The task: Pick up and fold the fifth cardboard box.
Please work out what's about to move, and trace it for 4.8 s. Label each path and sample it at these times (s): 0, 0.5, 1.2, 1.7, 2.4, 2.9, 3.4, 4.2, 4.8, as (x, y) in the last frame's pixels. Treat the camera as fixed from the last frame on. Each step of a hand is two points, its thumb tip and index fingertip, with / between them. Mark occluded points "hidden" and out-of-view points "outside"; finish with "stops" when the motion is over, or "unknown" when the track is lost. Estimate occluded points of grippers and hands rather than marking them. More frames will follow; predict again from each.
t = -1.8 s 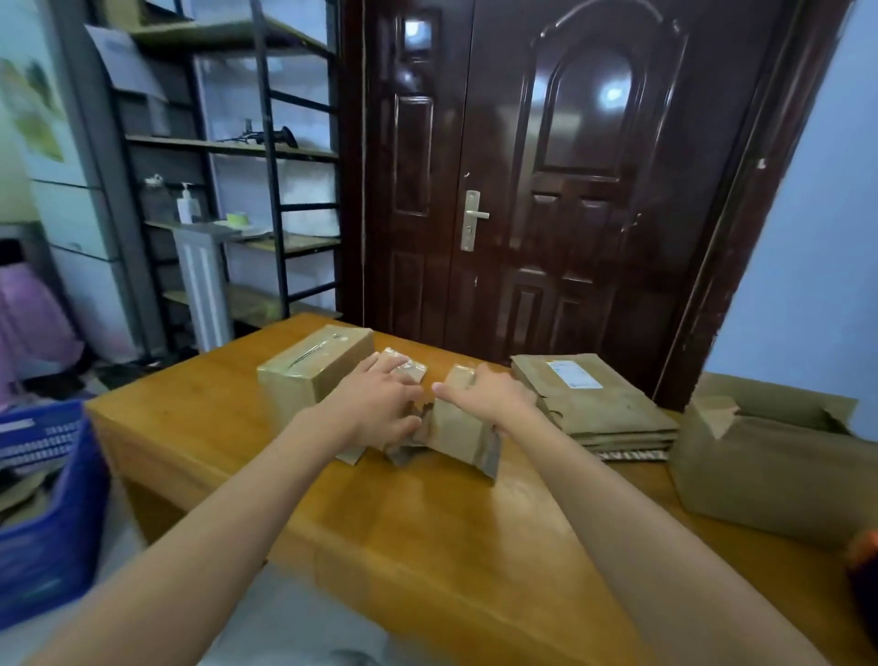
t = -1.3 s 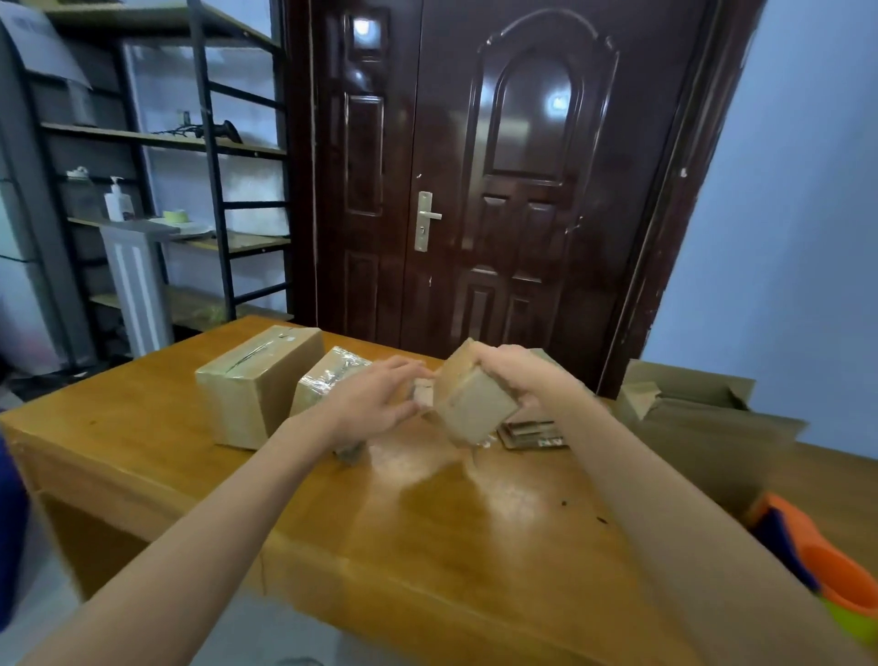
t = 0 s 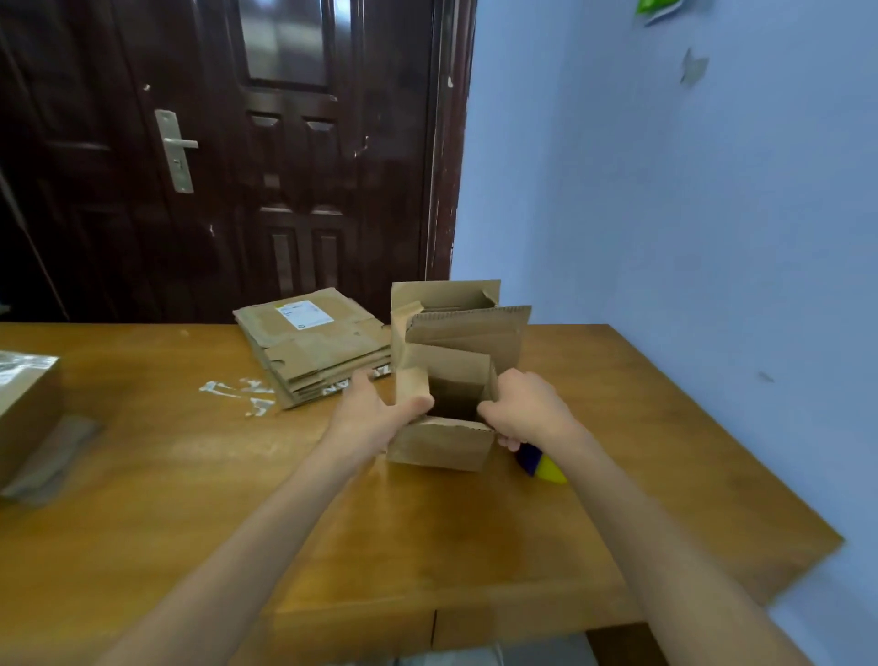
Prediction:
small cardboard box: (443, 409) (465, 403) (461, 383) stops
small taped cardboard box: (27, 419) (27, 419) (27, 419) (44, 416) (250, 379) (414, 456) (477, 477) (505, 462) (505, 462)
left hand: (432, 393)/(375, 368) (417, 370)/(422, 377) (262, 365)/(253, 365) outside (114, 422)/(108, 348) (389, 408)/(373, 427) (421, 433)/(431, 393) (243, 401)/(227, 369) outside
right hand: (495, 411)/(502, 436) (512, 396)/(520, 416) (304, 376)/(333, 357) outside (221, 302)/(246, 353) (460, 386)/(474, 400) (535, 441)/(540, 456) (266, 424)/(312, 370) outside

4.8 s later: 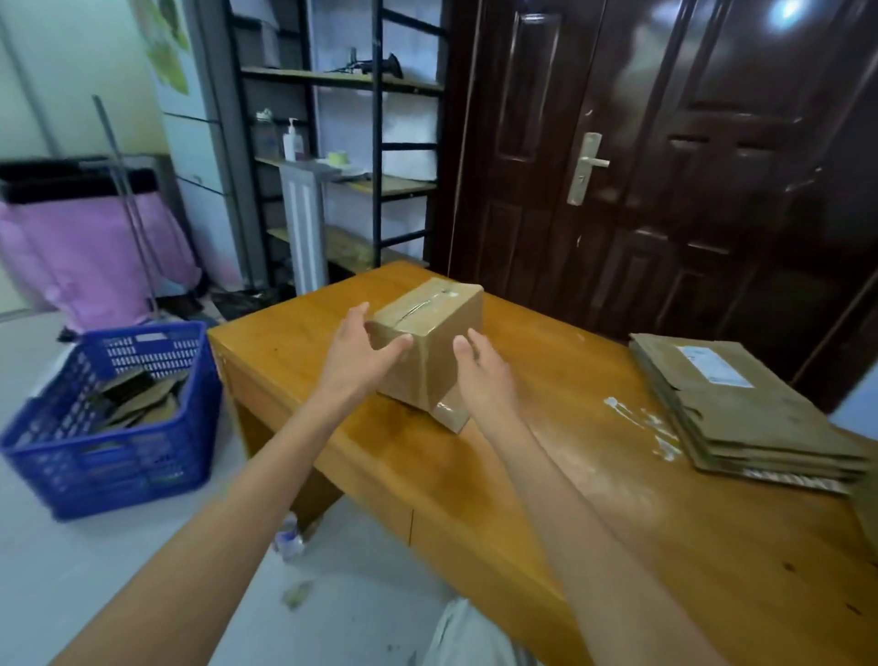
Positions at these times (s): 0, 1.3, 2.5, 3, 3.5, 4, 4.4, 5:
tall cardboard box with notched flaps: (428, 343) (869, 524) outside stops
cardboard box with white shipping label: (734, 391) (734, 391) (734, 391) (734, 391) (733, 390) (724, 390) (701, 396) (597, 416)
stack of flattened cardboard boxes: (748, 456) (748, 456) (748, 456) (748, 456) (741, 441) (724, 446) (708, 449) (718, 444)
left hand: (414, 336)/(366, 299) (825, 416)/(743, 381) (721, 428)/(729, 394) (734, 473)/(705, 414) (719, 373)/(715, 380) (712, 361)/(684, 339) (680, 365)/(635, 341) (554, 380)/(492, 359)
right hand: (460, 332)/(470, 324) outside/(829, 588) (723, 577)/(736, 537) (714, 541)/(713, 510) (694, 445)/(750, 436) (694, 432)/(739, 429) (683, 431)/(714, 428) (644, 477)/(664, 452)

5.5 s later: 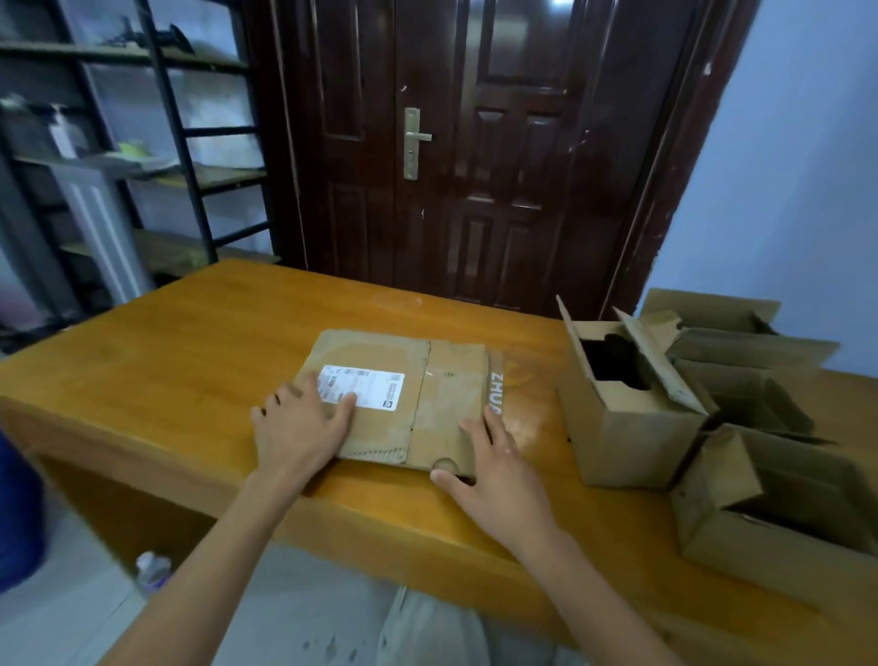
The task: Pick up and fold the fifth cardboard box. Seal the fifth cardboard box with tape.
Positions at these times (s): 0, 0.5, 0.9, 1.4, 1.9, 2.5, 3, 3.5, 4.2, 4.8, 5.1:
cardboard box with white shipping label: (395, 398) (452, 382) (516, 379) (530, 382) (535, 389) (572, 435) (614, 412) (665, 401) (676, 440) (647, 448) (553, 418)
stack of flattened cardboard boxes: (491, 391) (546, 378) (613, 379) (618, 410) stops
orange and blue tape dispenser: (876, 500) (876, 500) (876, 500) (876, 500) (876, 500) (876, 500) (876, 500) (876, 500) (868, 496) outside (709, 363)
left hand: (347, 391)/(311, 379) (411, 385)/(376, 375) (472, 383)/(437, 372) (484, 361)/(453, 363) (450, 338)/(445, 339) (531, 432)/(477, 365) (568, 399)/(501, 318) (623, 379)/(569, 304) (631, 419)/(566, 341) (606, 433)/(536, 344) (505, 399)/(471, 338)
right hand: (432, 466)/(460, 419) (498, 446)/(519, 402) (564, 443)/(584, 400) (581, 439)/(593, 409) (623, 406)/(646, 381) (695, 413)/(626, 420) (764, 376)/(706, 363) outside outside outside (798, 392)/(793, 368)

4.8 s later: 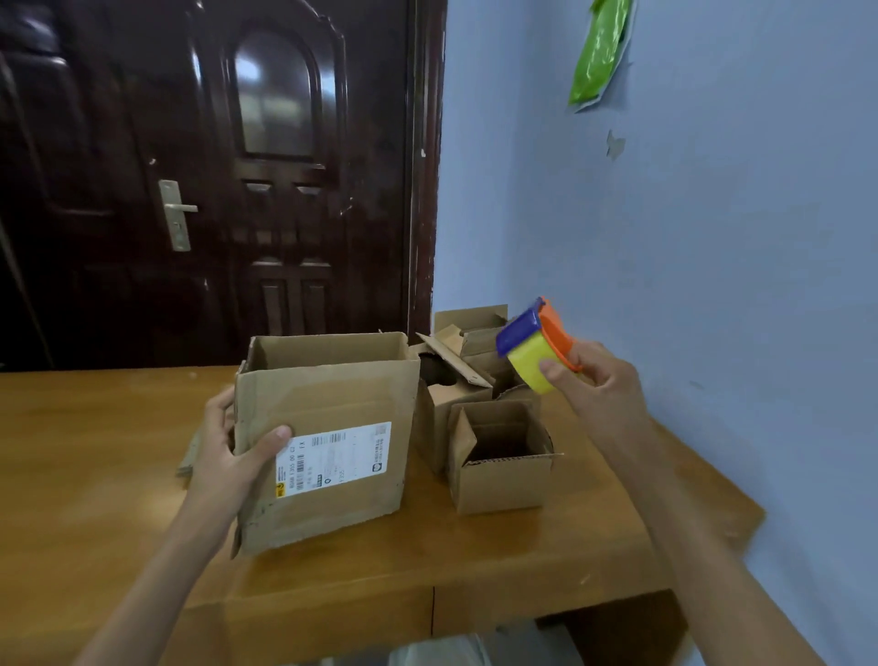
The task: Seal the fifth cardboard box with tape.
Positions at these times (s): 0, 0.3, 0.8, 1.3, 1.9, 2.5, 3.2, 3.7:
cardboard box with white shipping label: (327, 439) (259, 442) (198, 438) (225, 431) (252, 433) (249, 436) (269, 448) (268, 458)
orange and blue tape dispenser: (536, 346) (409, 363) (385, 367) (375, 363) (401, 382) (418, 343) (344, 345) (291, 387)
left hand: (290, 438)/(250, 385) (213, 439)/(182, 395) (130, 410)/(105, 351) (138, 386)/(169, 366) (175, 404)/(211, 409) (178, 405)/(163, 350) (189, 421)/(218, 405) (194, 425)/(219, 407)
right hand: (540, 357)/(546, 363) (416, 370)/(417, 355) (402, 361)/(400, 350) (404, 355)/(376, 342) (429, 375)/(400, 371) (439, 333)/(404, 325) (378, 314)/(339, 319) (302, 347)/(299, 378)

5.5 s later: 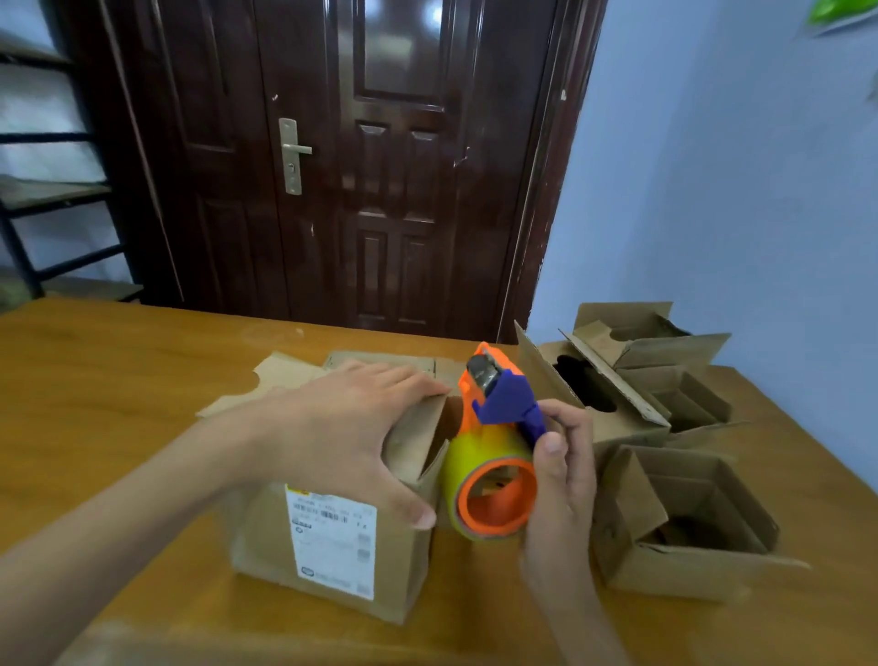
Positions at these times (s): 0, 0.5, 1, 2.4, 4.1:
cardboard box with white shipping label: (336, 501) (357, 507) (351, 508) (337, 480) hidden
orange and blue tape dispenser: (494, 446) (496, 443) (499, 440) (473, 429) hidden
left hand: (441, 522)/(464, 383) (453, 501)/(480, 399) (472, 492)/(469, 400) (421, 401)/(441, 372) unknown

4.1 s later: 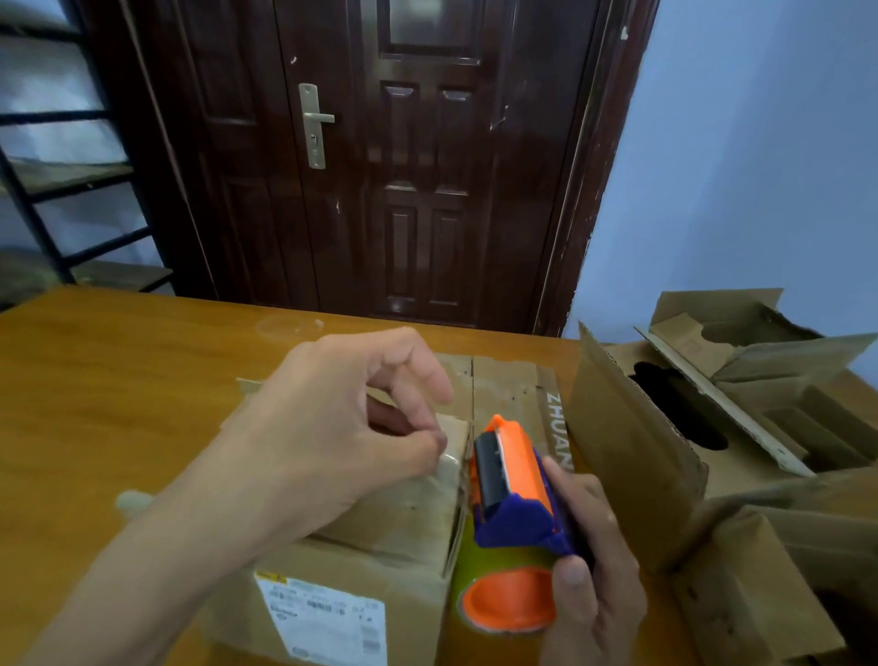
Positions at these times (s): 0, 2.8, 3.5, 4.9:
cardboard box with white shipping label: hidden (347, 537) (369, 583) (423, 574)
orange and blue tape dispenser: hidden (497, 532) (517, 577) (445, 499)

